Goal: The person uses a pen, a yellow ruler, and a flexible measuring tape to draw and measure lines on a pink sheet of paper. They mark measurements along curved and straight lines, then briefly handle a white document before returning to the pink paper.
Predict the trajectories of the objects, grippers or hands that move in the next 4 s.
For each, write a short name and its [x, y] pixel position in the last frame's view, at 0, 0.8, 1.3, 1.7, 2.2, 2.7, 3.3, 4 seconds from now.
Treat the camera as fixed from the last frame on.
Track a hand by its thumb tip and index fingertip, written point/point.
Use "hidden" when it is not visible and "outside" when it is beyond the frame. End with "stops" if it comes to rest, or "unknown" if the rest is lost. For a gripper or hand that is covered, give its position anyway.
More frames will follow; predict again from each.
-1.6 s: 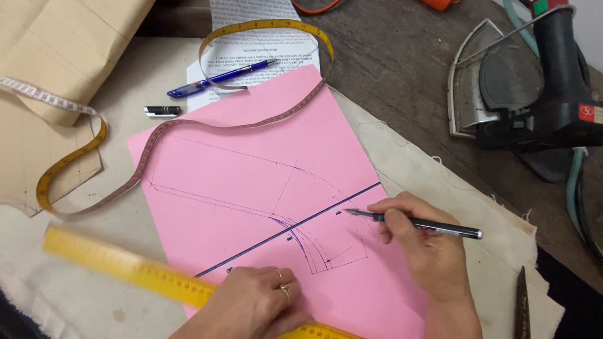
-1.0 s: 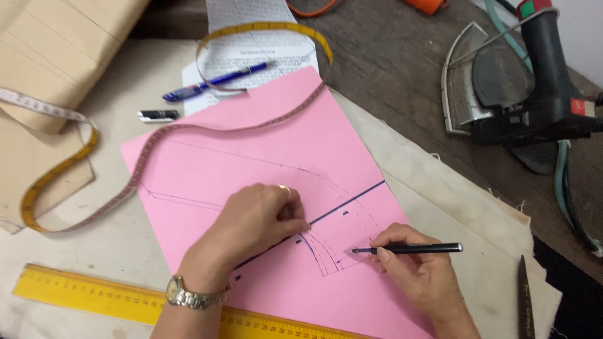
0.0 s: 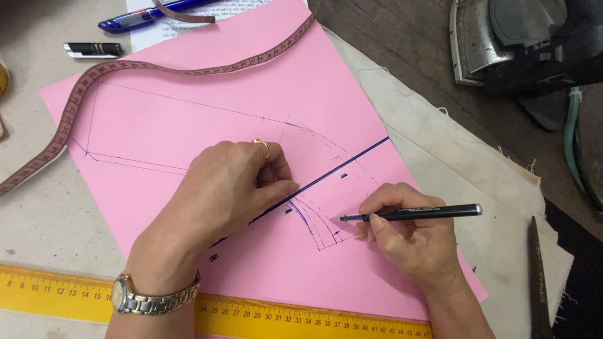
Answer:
black pen: [411, 214] [410, 213] [413, 214] [413, 218] [449, 207] [413, 188] [444, 252] [431, 301]
pink pattern sheet: [259, 184] [259, 184] [259, 184] [259, 184] [259, 184] [259, 184] [259, 184] [286, 212]
flexible measuring tape: [83, 87] [83, 87] [83, 87] [83, 87] [83, 87] [83, 87] [83, 87] [139, 15]
left hand: [291, 189]/[280, 188] [290, 189]/[279, 189] [290, 190]/[279, 191] [290, 191]/[280, 191] [300, 189]/[282, 190] [291, 174]/[277, 182] [266, 133]/[274, 108] [208, 81]/[184, 38]
right hand: [370, 215]/[365, 214] [371, 215]/[366, 215] [373, 219]/[367, 220] [372, 222]/[366, 224] [413, 197]/[403, 188] [404, 174]/[383, 171] [425, 232]/[411, 211] [421, 280]/[421, 255]

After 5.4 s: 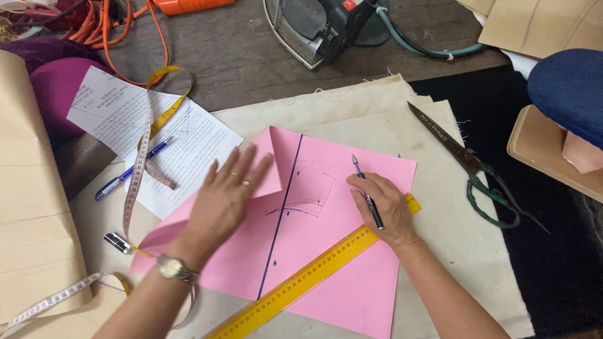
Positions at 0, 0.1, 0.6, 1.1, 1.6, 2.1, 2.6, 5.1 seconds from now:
yellow ruler: [306, 277] [306, 277] [306, 277] [306, 277] [306, 277] [306, 277] [306, 277] [101, 173]
pink pattern sheet: [287, 231] [289, 230] [287, 228] [280, 215] [297, 221] [278, 216] [280, 215] [297, 178]
left hand: [244, 189]/[270, 158] [263, 194]/[286, 164] [242, 204]/[247, 155] [152, 252]/[142, 264] [301, 231]/[297, 209] [212, 170]/[212, 155] [156, 231]/[163, 179] [153, 227]/[138, 220]

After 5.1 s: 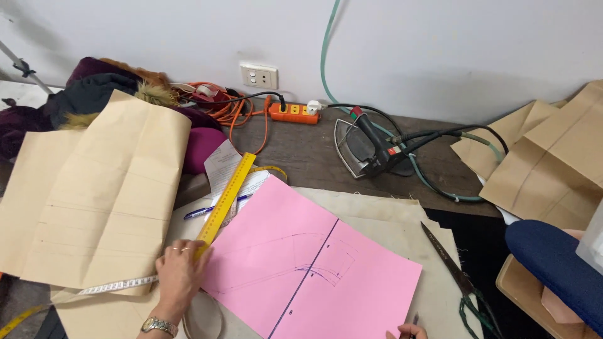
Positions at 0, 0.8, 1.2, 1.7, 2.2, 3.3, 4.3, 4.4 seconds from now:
yellow ruler: [224, 205] [279, 179] hidden hidden hidden hidden hidden hidden
clear plastic document folder: [592, 245] [592, 245] [592, 245] outside outside outside outside outside

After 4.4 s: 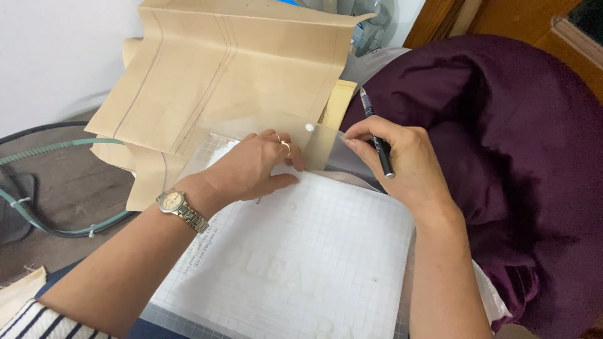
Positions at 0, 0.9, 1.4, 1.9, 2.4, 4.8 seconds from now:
clear plastic document folder: [287, 245] [290, 257] [289, 258] [290, 256] [288, 257] hidden
white sheet with short printed paragraph: [287, 252] [288, 265] [289, 265] [289, 265] [287, 265] outside
left hand: [296, 182]/[294, 170] [307, 211]/[308, 193] [310, 211]/[314, 193] [309, 209]/[314, 195] [309, 208]/[314, 204] outside
right hand: [350, 142]/[342, 139] [354, 143]/[347, 145] [355, 144]/[347, 147] stops

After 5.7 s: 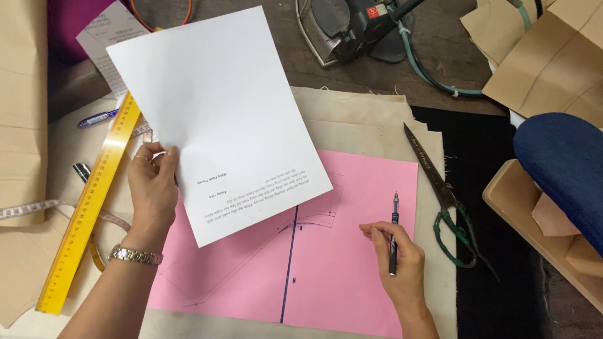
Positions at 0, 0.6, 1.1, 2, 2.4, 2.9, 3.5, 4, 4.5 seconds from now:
black pen: [394, 235] [346, 188] [368, 168] [354, 200] [348, 200] [351, 199] [345, 192] stops
white sheet with short printed paragraph: [221, 124] [241, 131] [197, 148] [242, 155] [237, 152] [239, 155] [236, 144] [240, 142] [241, 142]
left hand: [174, 146]/[172, 151] [207, 143]/[209, 145] [227, 200]/[224, 196] [295, 215]/[303, 235] [167, 178]/[140, 173] [175, 191]/[160, 185] [173, 175]/[162, 169] [175, 172]/[163, 166] [175, 171]/[162, 165]
right hand: [376, 232]/[370, 229] [323, 194]/[329, 186] [348, 167]/[349, 163] [338, 206]/[331, 193] [332, 204]/[324, 194] [335, 203]/[327, 193] [331, 197]/[321, 186] [333, 195]/[322, 184] [339, 195]/[323, 183]

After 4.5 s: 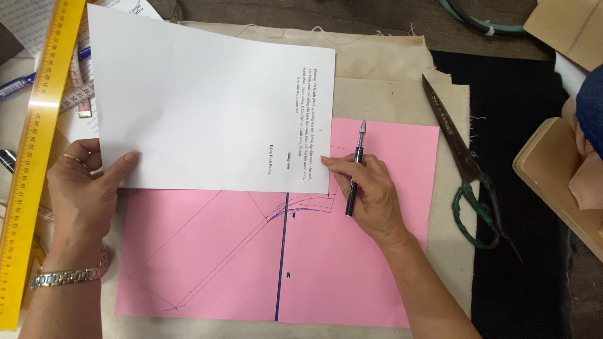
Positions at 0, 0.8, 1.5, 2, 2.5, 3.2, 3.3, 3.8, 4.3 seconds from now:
black pen: [356, 169] [358, 168] [358, 169] [357, 169] [371, 169] [361, 167] stops
right hand: [346, 175]/[326, 162] [342, 174]/[329, 162] [338, 173]/[330, 163] [340, 172]/[331, 161] [342, 172]/[341, 159] [328, 179]/[335, 160] stops

